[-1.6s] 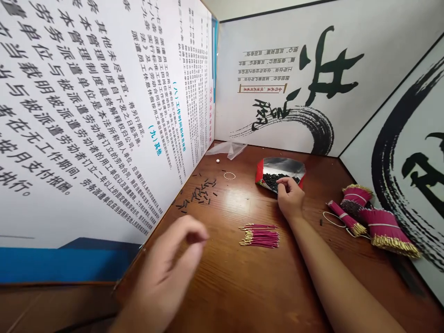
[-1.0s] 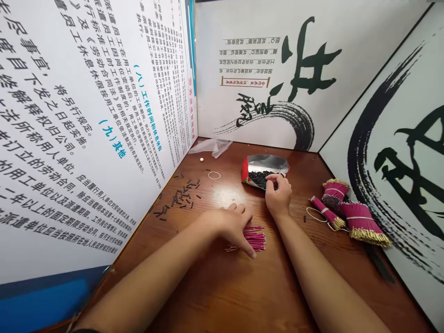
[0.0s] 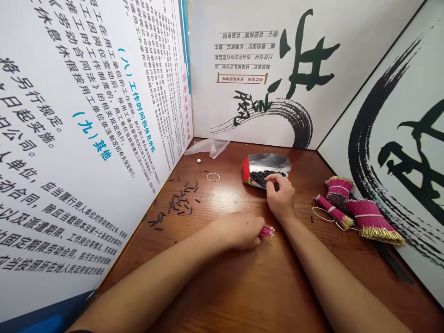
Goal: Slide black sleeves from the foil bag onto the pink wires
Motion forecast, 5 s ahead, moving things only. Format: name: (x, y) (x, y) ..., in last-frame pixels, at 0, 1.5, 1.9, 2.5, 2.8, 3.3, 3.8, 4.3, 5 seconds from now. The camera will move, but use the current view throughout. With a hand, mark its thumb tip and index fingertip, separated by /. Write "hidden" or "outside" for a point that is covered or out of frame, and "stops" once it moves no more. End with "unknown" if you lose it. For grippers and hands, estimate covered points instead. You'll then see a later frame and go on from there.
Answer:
small bunch of pink wires with brass tips: (265, 232) (267, 237) (267, 237) (268, 236) (263, 230) (241, 190) stops
right hand: (270, 182)/(265, 182) (267, 184)/(263, 182) (267, 184)/(262, 183) (265, 184)/(260, 183) (261, 186)/(257, 185) (261, 182)/(251, 181) stops

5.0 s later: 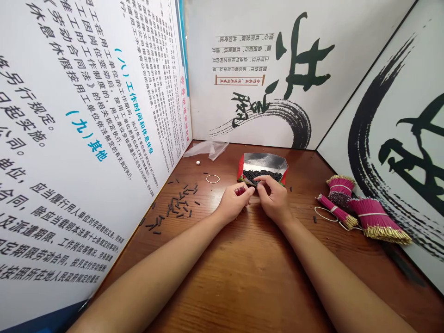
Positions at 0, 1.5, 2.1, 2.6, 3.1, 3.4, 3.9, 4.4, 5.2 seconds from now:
small bunch of pink wires with brass tips: (241, 191) (251, 192) (238, 189) (240, 187) (243, 189) (239, 184) (241, 185) (244, 188) (251, 191)
left hand: (257, 187)/(247, 201) (255, 198)/(251, 186) (241, 180)/(248, 186) (251, 193)/(248, 192) (252, 195)/(250, 197) (245, 194)/(242, 187) (245, 192)/(242, 188) (247, 194)/(246, 193) (252, 199)/(247, 196)
right hand: (259, 185)/(254, 182) (261, 179)/(268, 197) (249, 186)/(251, 203) (261, 186)/(253, 181) (259, 188)/(251, 184) (259, 186)/(252, 181) (258, 189)/(252, 189) (259, 188)/(252, 185) (260, 181)/(255, 179)

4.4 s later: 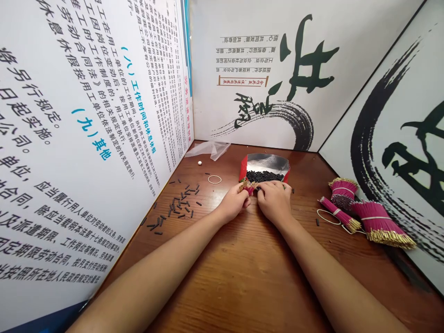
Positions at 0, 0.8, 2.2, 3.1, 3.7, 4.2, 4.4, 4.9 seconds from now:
small bunch of pink wires with brass tips: (246, 190) (253, 192) (243, 186) (240, 183) (238, 183) (239, 187) stops
left hand: (249, 195)/(249, 195) (254, 200)/(250, 197) (251, 192)/(251, 189) (248, 187)/(248, 187) (247, 187)/(245, 186) (244, 189)/(239, 188) (244, 188)/(239, 188) (244, 184)/(242, 188)

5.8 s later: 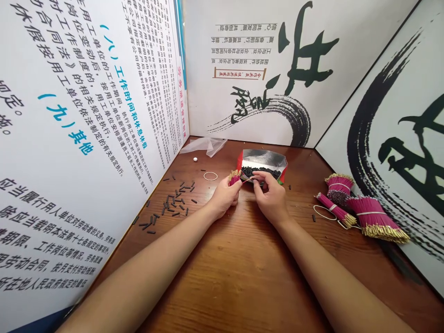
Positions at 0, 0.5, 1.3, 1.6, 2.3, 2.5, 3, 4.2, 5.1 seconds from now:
right hand: (255, 182)/(252, 174) (258, 183)/(252, 175) (249, 182)/(248, 179) (257, 181)/(252, 174) (255, 189)/(251, 185) (255, 186)/(251, 180) (257, 184)/(250, 185) (261, 180)/(255, 180) (258, 182)/(253, 181)

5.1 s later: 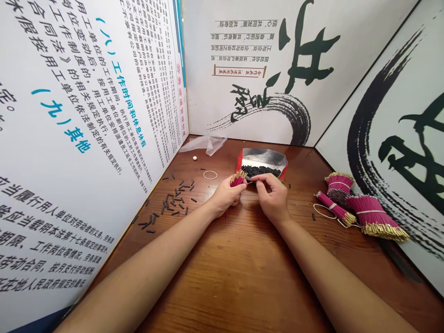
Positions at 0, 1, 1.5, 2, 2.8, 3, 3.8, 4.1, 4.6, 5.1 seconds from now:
left hand: (251, 185)/(244, 184) (247, 181)/(245, 180) (246, 182)/(242, 180) (245, 182)/(244, 179) (245, 185)/(237, 181) (244, 186)/(237, 182) (244, 185)/(238, 182) (243, 182)/(237, 182) (242, 184)/(237, 178) (246, 183)/(240, 176)
right hand: (258, 180)/(253, 179) (253, 180)/(250, 177) (261, 178)/(256, 174) (259, 180)/(251, 177) (252, 189)/(251, 183) (253, 188)/(252, 183) (256, 183)/(255, 173) (256, 183)/(255, 173) (260, 179)/(254, 179) (260, 182)/(255, 184)

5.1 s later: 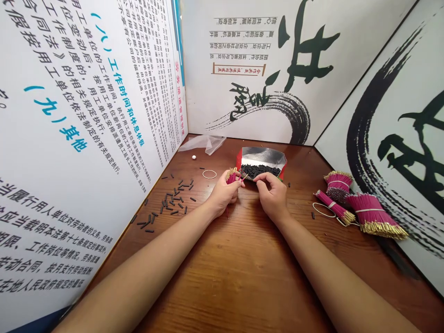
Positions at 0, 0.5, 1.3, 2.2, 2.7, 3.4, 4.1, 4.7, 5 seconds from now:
left hand: (245, 182)/(239, 175) (245, 184)/(238, 179) (248, 185)/(237, 182) (248, 189)/(241, 184) (248, 185)/(242, 184) (245, 185)/(244, 182) (245, 183)/(239, 182) (238, 184)/(235, 184) (237, 180)/(237, 186)
right hand: (259, 180)/(254, 183) (258, 179)/(254, 178) (258, 179)/(254, 179) (259, 181)/(254, 182) (254, 180)/(253, 178) (249, 179)/(251, 178) (258, 183)/(253, 177) (250, 187)/(247, 179) (251, 187)/(248, 180)

